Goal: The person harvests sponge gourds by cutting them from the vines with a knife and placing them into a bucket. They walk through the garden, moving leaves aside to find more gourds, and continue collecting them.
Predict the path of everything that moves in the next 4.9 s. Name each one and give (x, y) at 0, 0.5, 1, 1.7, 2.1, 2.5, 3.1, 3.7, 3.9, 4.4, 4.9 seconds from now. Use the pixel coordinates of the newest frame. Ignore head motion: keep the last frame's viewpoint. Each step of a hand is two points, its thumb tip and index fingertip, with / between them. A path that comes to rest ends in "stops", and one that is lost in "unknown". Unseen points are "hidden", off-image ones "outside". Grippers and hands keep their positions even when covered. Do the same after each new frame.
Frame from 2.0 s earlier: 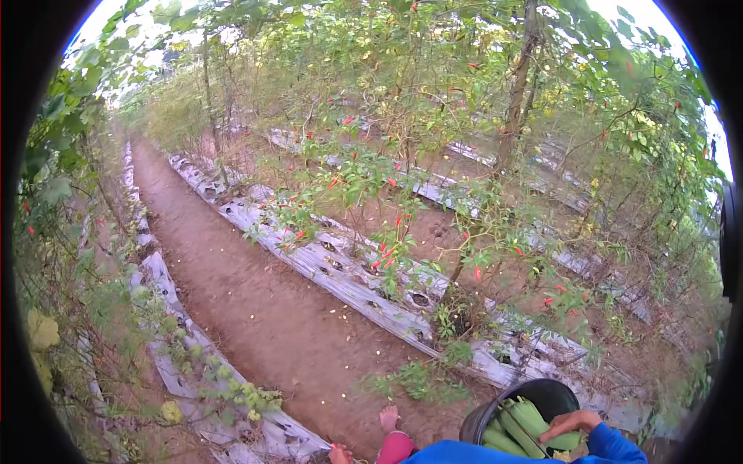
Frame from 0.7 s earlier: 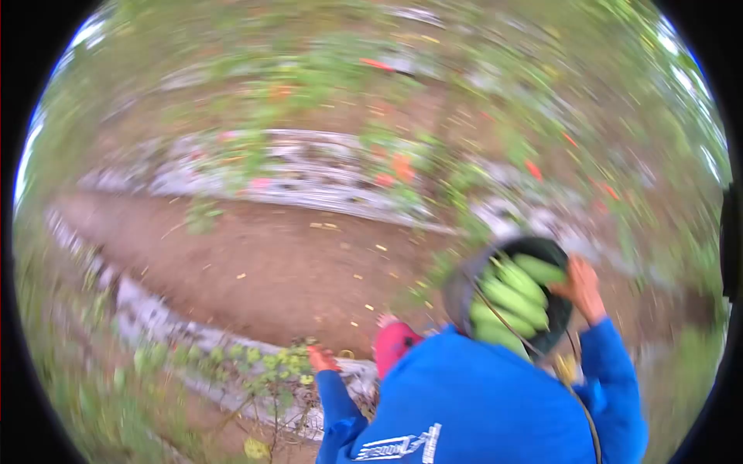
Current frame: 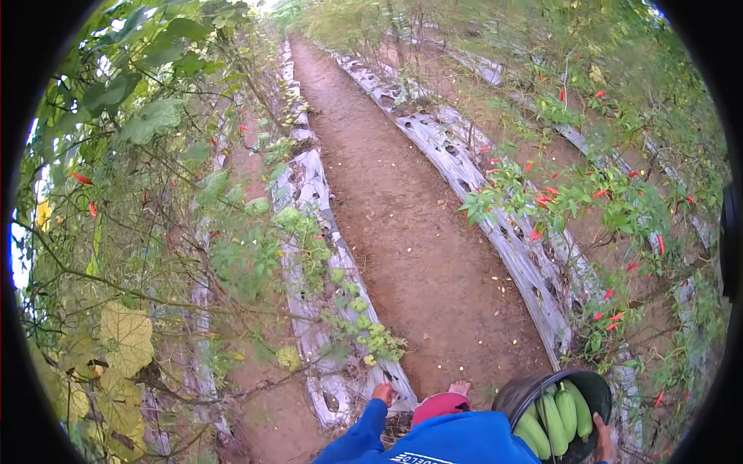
black bucket of sponge gourds: (555, 415) (562, 419) (563, 456) outside outside hidden hidden hidden hidden hidden hidden
red-handled knife: (385, 387) (408, 375) (429, 372) (521, 441) (552, 461) outside hidden hidden hidden hidden hidden
left hand: (391, 386)/(392, 389) (413, 372)/(413, 375) (435, 372)/(434, 374) (527, 446)/(518, 442) outside/(546, 462) outside unknown
right hand: (595, 419)/(593, 415) (604, 428)/(600, 426) outside unknown

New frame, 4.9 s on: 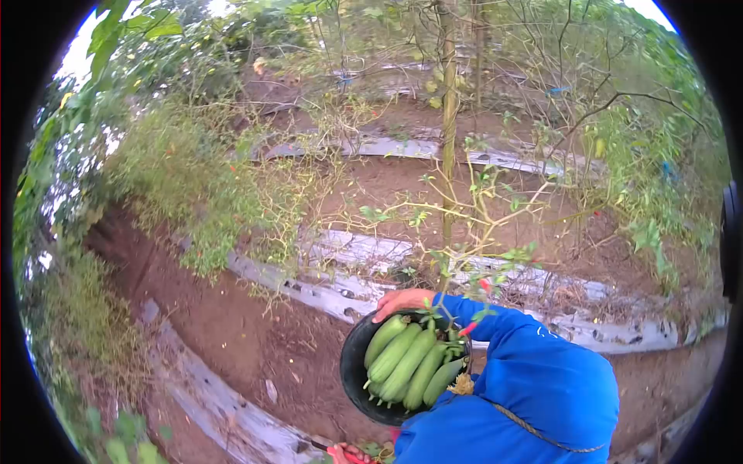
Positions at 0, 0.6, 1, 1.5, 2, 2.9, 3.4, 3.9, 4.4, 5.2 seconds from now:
black bucket of sponge gourds: (405, 365) (260, 316) (218, 286) (171, 276) (151, 258) (134, 235) (128, 229) (133, 230) (126, 224) (129, 212)
red-handled knife: (334, 451) (176, 338) (171, 323) (148, 310) (128, 273) (117, 255) (117, 252) (116, 257) (114, 257) (117, 237)
left hand: (330, 447)/(335, 446) (174, 331)/(179, 335) (170, 321)/(174, 324) (149, 307)/(152, 309) (129, 271)/(132, 274) (118, 253)/(120, 254) (118, 250)/(119, 250) (116, 256)/(118, 256) (114, 256)/(115, 256) (117, 236)/(118, 237)
right hand: (393, 325)/(378, 323) (251, 269)/(260, 271) (213, 257)/(222, 260) (173, 252)/(170, 254) (148, 239)/(154, 240) (133, 221)/(135, 222) (126, 219)/(130, 219) (130, 220)/(133, 221) (123, 213)/(125, 213) (130, 201)/(132, 202)

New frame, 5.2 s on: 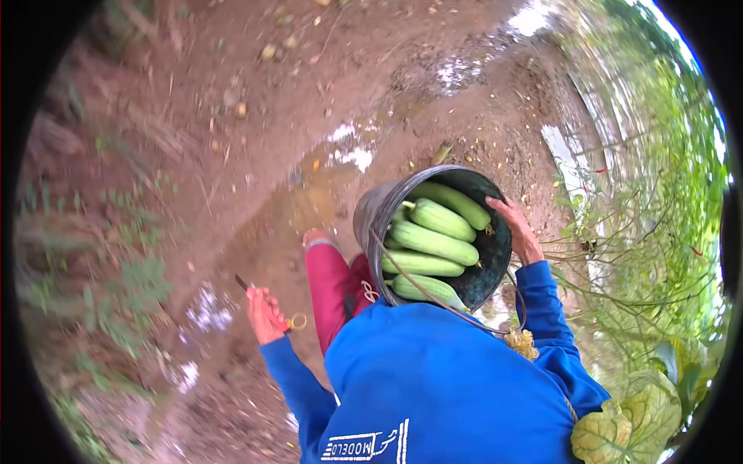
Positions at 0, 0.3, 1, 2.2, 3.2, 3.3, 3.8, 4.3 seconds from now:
black bucket of sponge gourds: (435, 238) (411, 138) (458, 41) (549, 30) (562, 16) (563, 15) stops
red-handled knife: (255, 296) (230, 156) outside (521, 13) outside outside outside outside
left hand: (256, 290)/(264, 292) (237, 154)/(240, 162) outside (524, 14)/(520, 16) outside outside outside outside
right hand: (491, 202)/(483, 195) (486, 113)/(472, 115) (512, 45)/(498, 48) (582, 44)/(575, 45) (577, 24)/(572, 24) (578, 23)/(573, 23) (579, 18)/(575, 19) (578, 16)/(574, 18)

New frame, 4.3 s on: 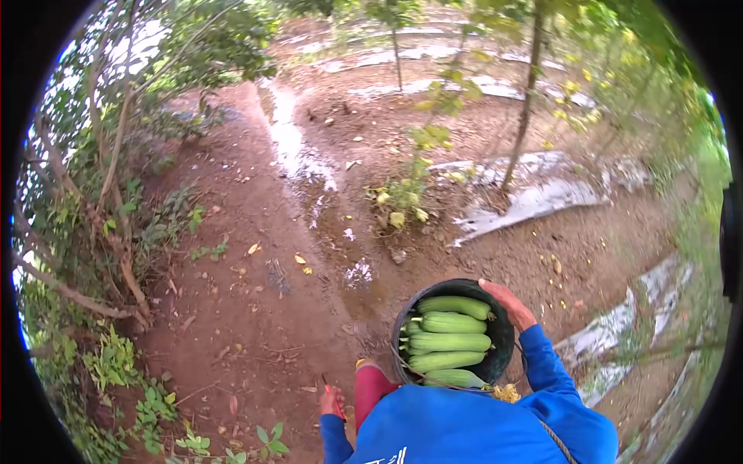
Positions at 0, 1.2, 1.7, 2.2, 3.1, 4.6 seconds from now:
black bucket of sponge gourds: (453, 335) (337, 144) (329, 119) (320, 104) (314, 87) (285, 63)
red-handled knife: (329, 391) (272, 205) (274, 159) (280, 136) (286, 106) (266, 22)
left hand: (335, 387)/(338, 392) (276, 204)/(277, 209) (277, 157)/(278, 162) (281, 136)/(281, 140) (287, 107)/(286, 109) (268, 22)/(269, 20)
right hand: (487, 284)/(477, 287) (356, 115)/(357, 125) (348, 98)/(347, 108) (342, 88)/(343, 97) (336, 75)/(336, 82) (300, 53)/(301, 57)

